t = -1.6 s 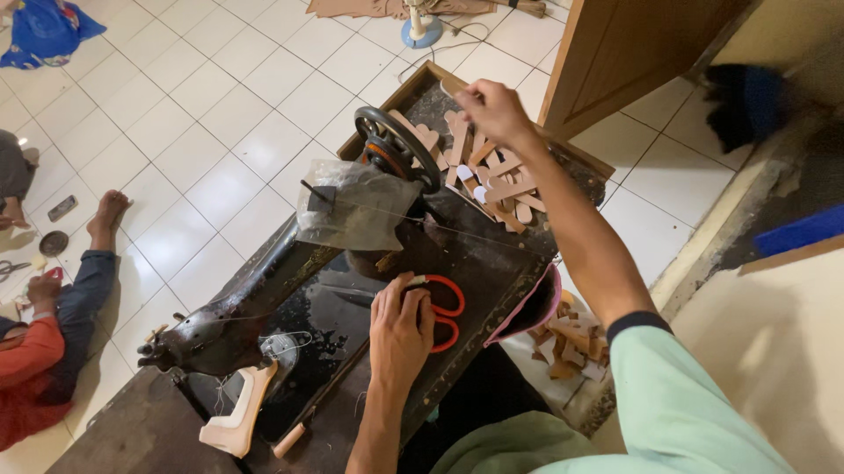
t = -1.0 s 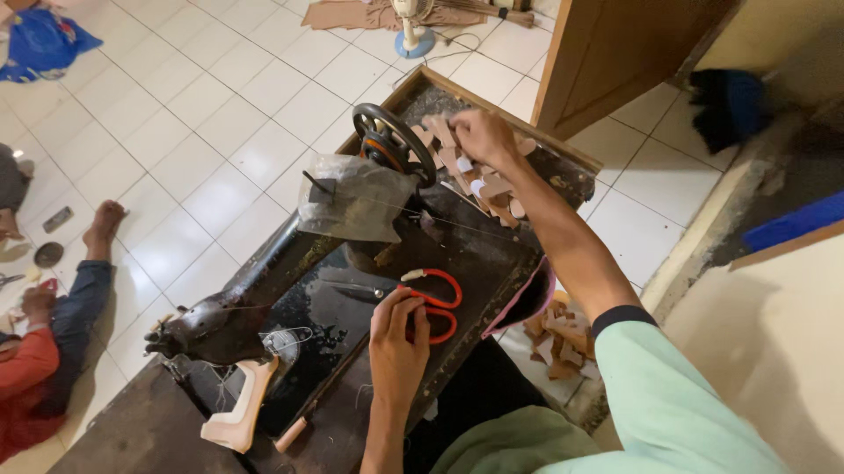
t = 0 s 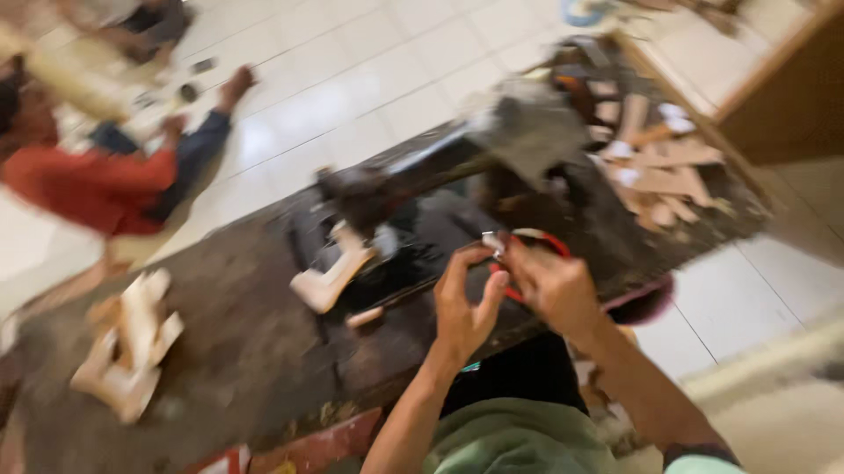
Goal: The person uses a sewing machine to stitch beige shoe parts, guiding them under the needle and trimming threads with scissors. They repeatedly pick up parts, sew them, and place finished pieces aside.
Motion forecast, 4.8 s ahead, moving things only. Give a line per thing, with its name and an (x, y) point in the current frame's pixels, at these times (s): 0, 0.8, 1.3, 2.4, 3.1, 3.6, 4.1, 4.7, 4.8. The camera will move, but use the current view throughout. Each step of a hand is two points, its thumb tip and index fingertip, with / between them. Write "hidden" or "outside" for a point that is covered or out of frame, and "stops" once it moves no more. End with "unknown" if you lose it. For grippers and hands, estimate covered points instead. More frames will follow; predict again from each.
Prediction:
red-handled scissors: (508, 244) (508, 244) (508, 244) (508, 244) (508, 244) (507, 249) (482, 321) (512, 257) (509, 239)
beige strap: (506, 257) (433, 303) (420, 323) (407, 311) (387, 267) (363, 286) (362, 296) (375, 300) (390, 311)
small white velcro tab: (493, 242) (411, 272) (463, 226) (434, 275) hidden hidden hidden hidden hidden
left hand: (498, 270)/(487, 256) (413, 284)/(415, 280) (408, 298)/(406, 302) (406, 296)/(386, 269) (393, 300)/(384, 288) (388, 301)/(382, 292) (395, 312)/(383, 301) (398, 311)/(387, 296) (417, 311)/(412, 301)
right hand: (516, 257)/(515, 242) (426, 288)/(425, 274) (472, 224)/(471, 213) (446, 274)/(446, 270) outside (520, 272)/(518, 226) (464, 349)/(473, 304) (504, 287)/(511, 249) (511, 266)/(518, 226)

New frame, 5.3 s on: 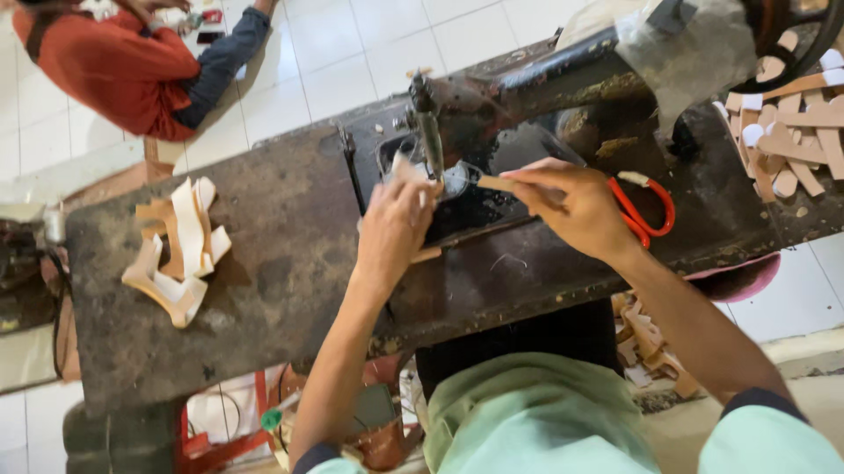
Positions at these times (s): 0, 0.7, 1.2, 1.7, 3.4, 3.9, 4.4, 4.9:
beige shoe upper: (406, 178) (420, 193) (418, 188) (414, 184) hidden (402, 213) stops
beige strap: (508, 186) (467, 183) (475, 179) (472, 175) hidden (455, 163) stops
black sewing machine handwheel: (789, 33) (789, 33) (789, 33) (777, 49) (756, 20) stops
left hand: (432, 203)/(429, 189) (445, 223)/(440, 215) (439, 224)/(443, 194) (435, 223)/(439, 188) outside outside outside outside
right hand: (516, 194)/(507, 175) (467, 183)/(469, 179) (466, 183)/(467, 166) (761, 24)/(780, 6) outside unknown

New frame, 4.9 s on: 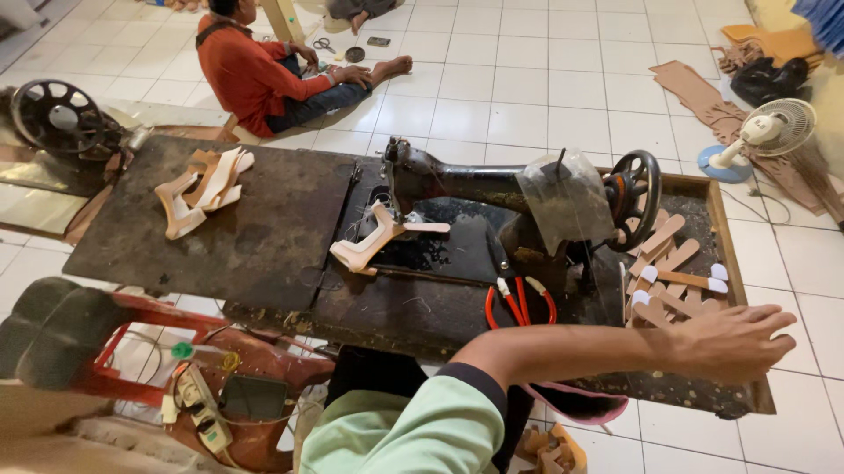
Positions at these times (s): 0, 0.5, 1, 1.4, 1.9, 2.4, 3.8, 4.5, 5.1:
beige shoe upper: (369, 242) (369, 242) (371, 228) (386, 242) (393, 235) (389, 231) (393, 231) (422, 281) (424, 276)
beige strap: (426, 228) (426, 228) (426, 228) (430, 232) (435, 244) (437, 257) (438, 244) (403, 236) (374, 230)
left hand: (776, 360)/(785, 340) (586, 345)/(600, 332) (398, 257)/(400, 244) (390, 253)/(395, 234) (393, 261)/(403, 240) (386, 261)/(399, 245) (388, 255)/(391, 247) (395, 258)/(398, 249) (395, 255)/(398, 246)
right hand: (638, 383)/(676, 371) (644, 342)/(670, 339) (476, 311)/(486, 294) (453, 303)/(461, 292) (454, 223)/(457, 207) (439, 269)/(453, 274) (431, 216)/(435, 179) (438, 226)/(440, 198) (447, 237)/(447, 236)

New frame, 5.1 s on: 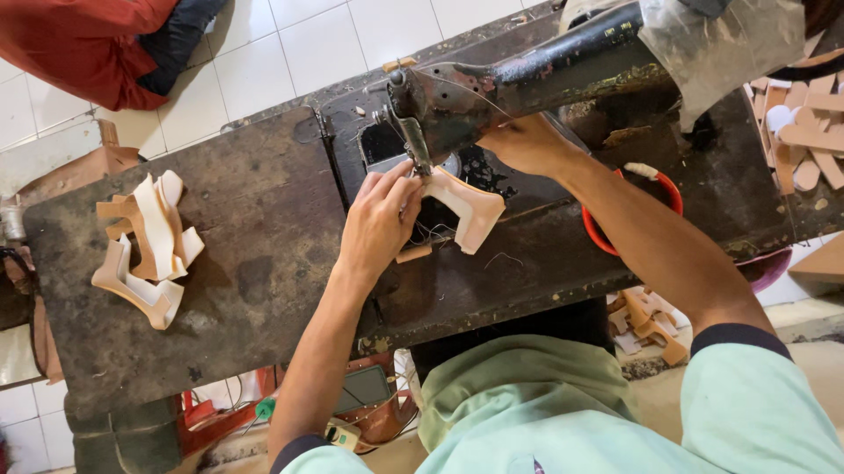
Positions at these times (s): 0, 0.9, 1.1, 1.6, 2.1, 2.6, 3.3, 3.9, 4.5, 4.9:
beige shoe upper: (467, 201) (445, 173) (445, 175) (448, 175) (447, 174) (449, 172) (374, 135) (375, 133) (376, 129) (364, 108)
beige strap: (377, 176) (370, 156) hidden hidden hidden hidden (439, 211) (434, 211) (431, 207) (428, 196)
left hand: (419, 193)/(418, 182) (423, 190)/(419, 178) (408, 180)/(404, 171) (406, 187)/(405, 171) (403, 186)/(404, 177) (406, 182)/(404, 176) (426, 192)/(411, 156) (426, 198)/(411, 156) stops
right hand: (464, 133)/(462, 132) (450, 137)/(438, 54) (449, 135)/(438, 88) (470, 137)/(469, 142) (469, 137)/(468, 144) (472, 136)/(473, 140) (447, 132)/(431, 65) (462, 157)/(468, 154) (460, 202)/(443, 182) (461, 205)/(443, 185)

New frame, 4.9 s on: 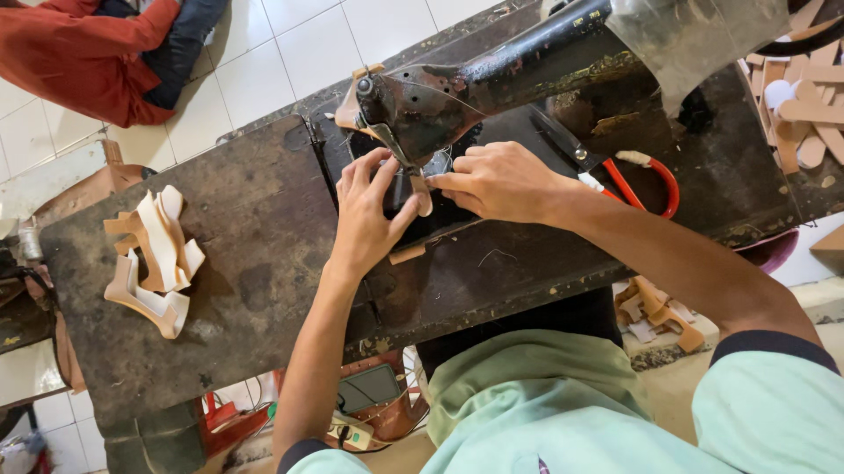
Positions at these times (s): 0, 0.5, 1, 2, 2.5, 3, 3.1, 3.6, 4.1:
beige shoe upper: (351, 112) (350, 89) (342, 91) (317, 209) (348, 258) (410, 289) (411, 286) (477, 248) (470, 228)
beige strap: (421, 195) (416, 182) (413, 172) (381, 179) (403, 187) (413, 185) (414, 184) (425, 199) (418, 187)
left hand: (416, 200)/(397, 159) (412, 189)/(403, 155) (409, 182)/(403, 153) (406, 195)/(396, 171) (414, 211)/(407, 187) (421, 212)/(415, 185) (427, 211)/(417, 185) (433, 219)/(420, 183) (428, 207)/(396, 170)
right hand: (454, 202)/(434, 183) (446, 158)/(450, 152) (442, 138)/(434, 135) (444, 144)/(435, 140) (442, 143)/(434, 141) (444, 145)/(447, 152) (445, 145)/(449, 152) (452, 196)/(431, 181) (455, 198)/(433, 181)

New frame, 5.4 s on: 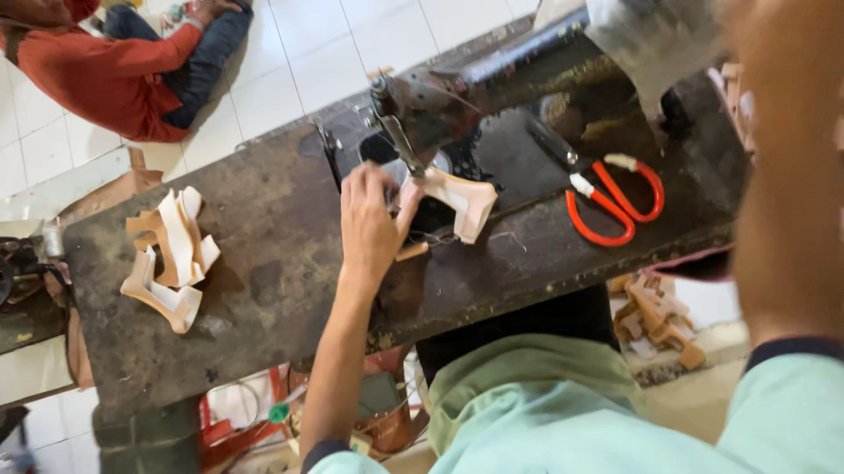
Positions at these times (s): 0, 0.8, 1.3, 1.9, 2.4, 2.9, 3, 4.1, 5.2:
beige shoe upper: (458, 194) (461, 192) (412, 238) (363, 209) (377, 199) (378, 201) (377, 201) (373, 178) (368, 150)
beige strap: hidden (398, 142) (349, 197) (333, 170) (333, 167) (333, 168) (333, 168) (340, 139) (368, 102)
small white velcro tab: hidden hidden hidden (527, 319) (443, 186) (432, 191) (431, 191) (428, 180) (415, 188)
black sewing machine handwheel: hidden outside outside outside outside outside outside (795, 0) (780, 27)
left hand: (413, 187)/(388, 174) (414, 194)/(404, 207) (368, 250)/(365, 262) (440, 208)/(424, 189) (438, 217)/(426, 199) (439, 218)/(427, 210) (438, 216)/(426, 209) (424, 212)/(428, 178) (407, 200)/(409, 186)

